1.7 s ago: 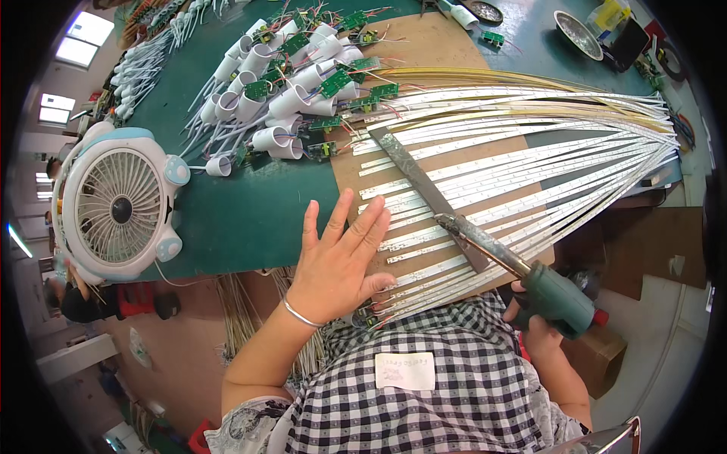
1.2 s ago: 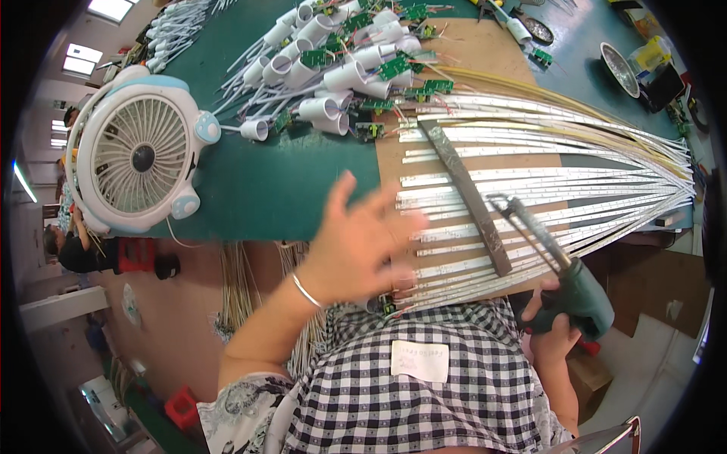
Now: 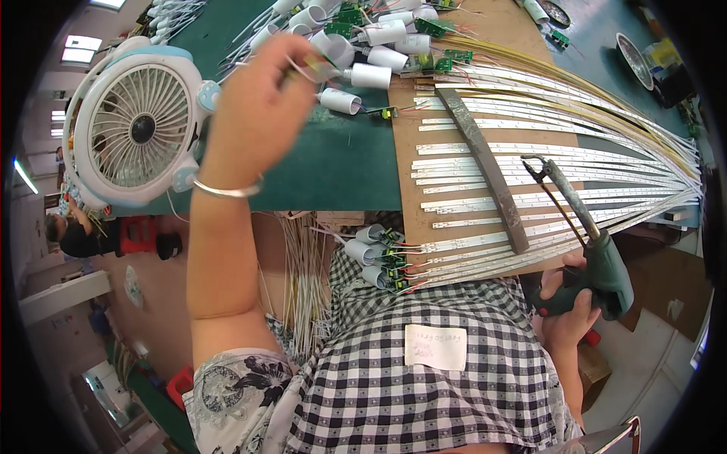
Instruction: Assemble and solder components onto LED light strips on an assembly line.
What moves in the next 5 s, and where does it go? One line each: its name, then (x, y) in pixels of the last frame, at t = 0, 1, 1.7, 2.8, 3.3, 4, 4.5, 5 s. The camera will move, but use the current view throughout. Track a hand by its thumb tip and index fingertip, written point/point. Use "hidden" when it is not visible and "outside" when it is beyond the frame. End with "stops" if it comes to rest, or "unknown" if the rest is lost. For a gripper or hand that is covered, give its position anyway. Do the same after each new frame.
green soldering gun: (604, 267) (600, 249) (506, 200) (517, 206) (490, 210) (495, 217) (506, 211) (493, 210)
white lamp cap with cord and circuit board: (315, 69) (364, 164) (388, 192) (383, 204) (384, 205) (384, 206) (385, 203) (378, 200)
left hand: (334, 98)/(333, 80) (423, 215)/(426, 210) (445, 251)/(446, 246) (442, 250)/(451, 246) (440, 255)/(444, 256) (437, 265)/(433, 273) (445, 247)/(449, 242) (438, 252)/(444, 250)
right hand: (580, 292)/(576, 253) (596, 279)/(555, 247) (464, 257)/(472, 226) (473, 249)/(482, 227) (459, 262)/(464, 232) (461, 262)/(467, 240) (464, 256)/(477, 229) (458, 259)/(467, 229)

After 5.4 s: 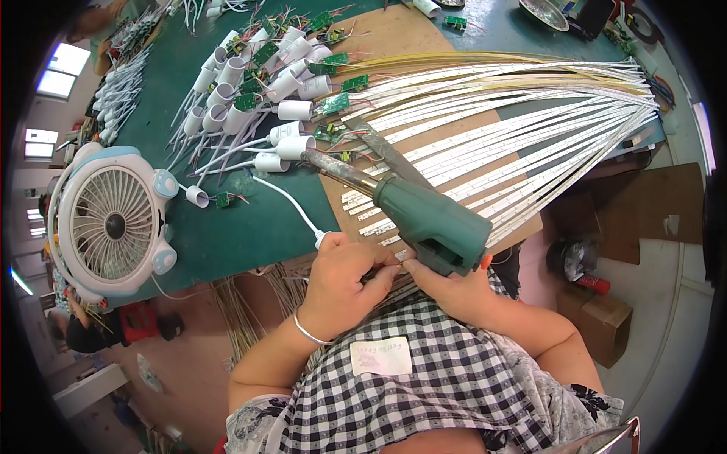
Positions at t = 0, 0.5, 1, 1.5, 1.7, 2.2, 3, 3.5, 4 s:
green soldering gun: (426, 217) (431, 210) (500, 216) (530, 297) (516, 291) (510, 291) (512, 291) (502, 292) (507, 294)
white lamp cap with cord and circuit board: (321, 239) (324, 242) (281, 237) (297, 240) stops
left hand: (390, 269)/(389, 265) (389, 271)/(389, 267) (340, 254)/(349, 247) (359, 261)/(368, 253) stops
right hand: (406, 269)/(407, 241) (408, 265)/(410, 236) (450, 269)/(454, 245) (497, 317)/(497, 285) (489, 311)/(483, 292) (486, 305)/(476, 293) (486, 307)/(477, 293) stops

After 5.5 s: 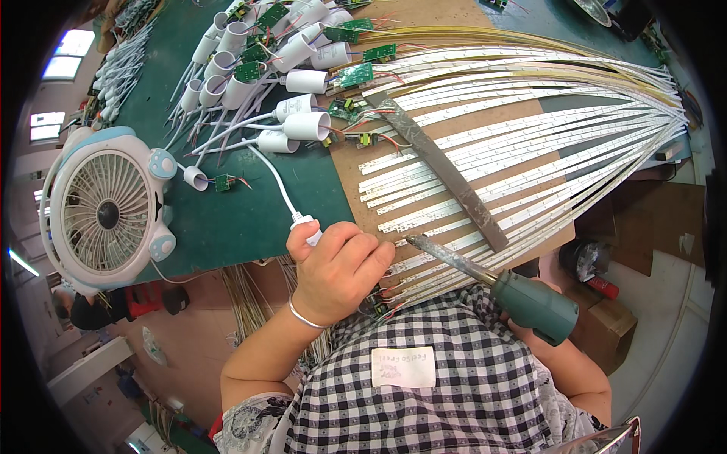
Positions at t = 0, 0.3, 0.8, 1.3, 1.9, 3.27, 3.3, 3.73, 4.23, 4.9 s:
green soldering gun: (530, 303) (533, 302) (499, 202) (491, 211) (491, 209) (493, 215) (496, 215) (510, 215) (526, 215) (530, 311)
left hand: (377, 254)/(384, 250) (377, 255)/(385, 249) (378, 263)/(379, 249) (357, 274)/(355, 256) (370, 259)/(369, 254) (388, 251)/(391, 250) (386, 252)/(389, 251) stops
right hand: (501, 319)/(495, 292) (505, 315)/(502, 289) (467, 269)/(469, 200) (454, 269)/(454, 205) (454, 266)/(456, 199) (450, 276)/(451, 204) (452, 276)/(454, 204) unknown

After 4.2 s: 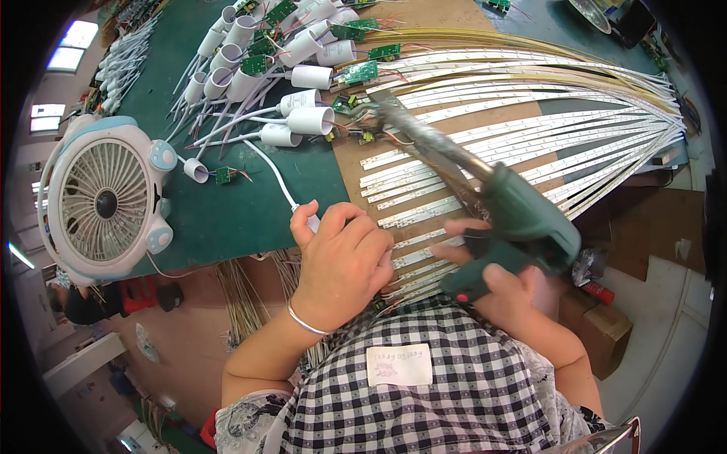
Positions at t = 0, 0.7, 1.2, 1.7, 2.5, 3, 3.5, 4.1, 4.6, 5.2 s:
green soldering gun: (525, 212) (528, 310) (540, 308) (525, 306) (530, 306) (547, 296) hidden (653, 158) (537, 319) (524, 315)
right hand: (485, 266)/(472, 207) (497, 326)/(496, 307) (508, 317)/(506, 295) (496, 318)/(497, 303) (501, 317)/(502, 296) (521, 308)/(515, 277) (649, 62)/(640, 44) (628, 186)/(614, 146) (519, 317)/(506, 300) (502, 331)/(502, 289)

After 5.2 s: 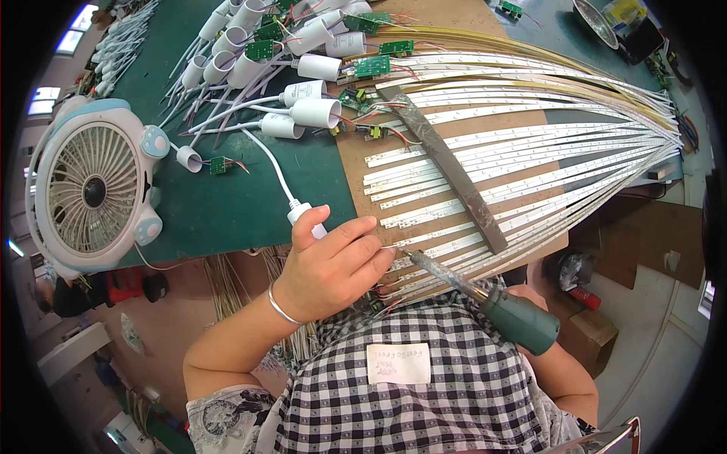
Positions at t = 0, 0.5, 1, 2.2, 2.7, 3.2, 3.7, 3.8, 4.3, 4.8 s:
green soldering gun: (517, 318) (516, 316) (550, 298) (535, 228) (537, 228) (529, 237) (469, 223) (464, 223) (467, 213) (458, 210)
white lamp cap with cord and circuit board: (307, 220) (307, 220) (307, 220) (347, 312) stops
white lamp cap with cord and circuit board: (189, 159) (189, 159) (189, 159) (189, 159) (201, 156) (303, 212) (324, 223) (326, 224) (321, 223) (317, 222)
right hand: (495, 333)/(496, 291) (492, 332)/(496, 290) (520, 315)/(518, 269) (517, 276)/(504, 200) (515, 276)/(501, 195) (480, 287)/(462, 248) (423, 286)/(429, 245) (422, 284)/(428, 250) (428, 272)/(436, 243) (426, 270)/(431, 246)

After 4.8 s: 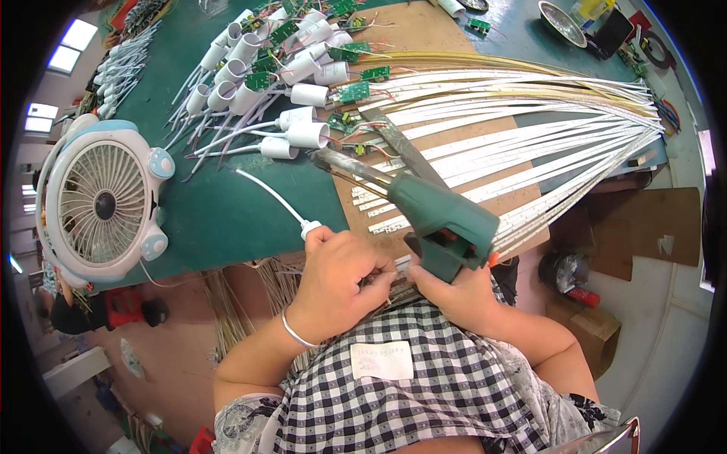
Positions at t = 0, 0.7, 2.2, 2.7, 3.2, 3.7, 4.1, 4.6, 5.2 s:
green soldering gun: (438, 215) (524, 289) (502, 294) (498, 291) (524, 288) (515, 284) (514, 286) stops
white lamp cap with cord and circuit board: (311, 230) (278, 224) (276, 219) stops
left hand: (381, 272)/(380, 272) (362, 237)/(360, 238) (357, 236)/(359, 233) (357, 235)/(359, 234) (355, 238)/(358, 235) (355, 234)/(358, 231) (349, 257)/(356, 247) (360, 242)/(358, 237) (358, 236)/(359, 236)
right hand: (413, 271)/(416, 249) (490, 310)/(486, 280) (478, 312)/(471, 289) (476, 306)/(470, 281) (489, 305)/(487, 278) (484, 305)/(481, 275) (486, 307)/(484, 278) (488, 306)/(486, 275) (481, 307)/(479, 280)

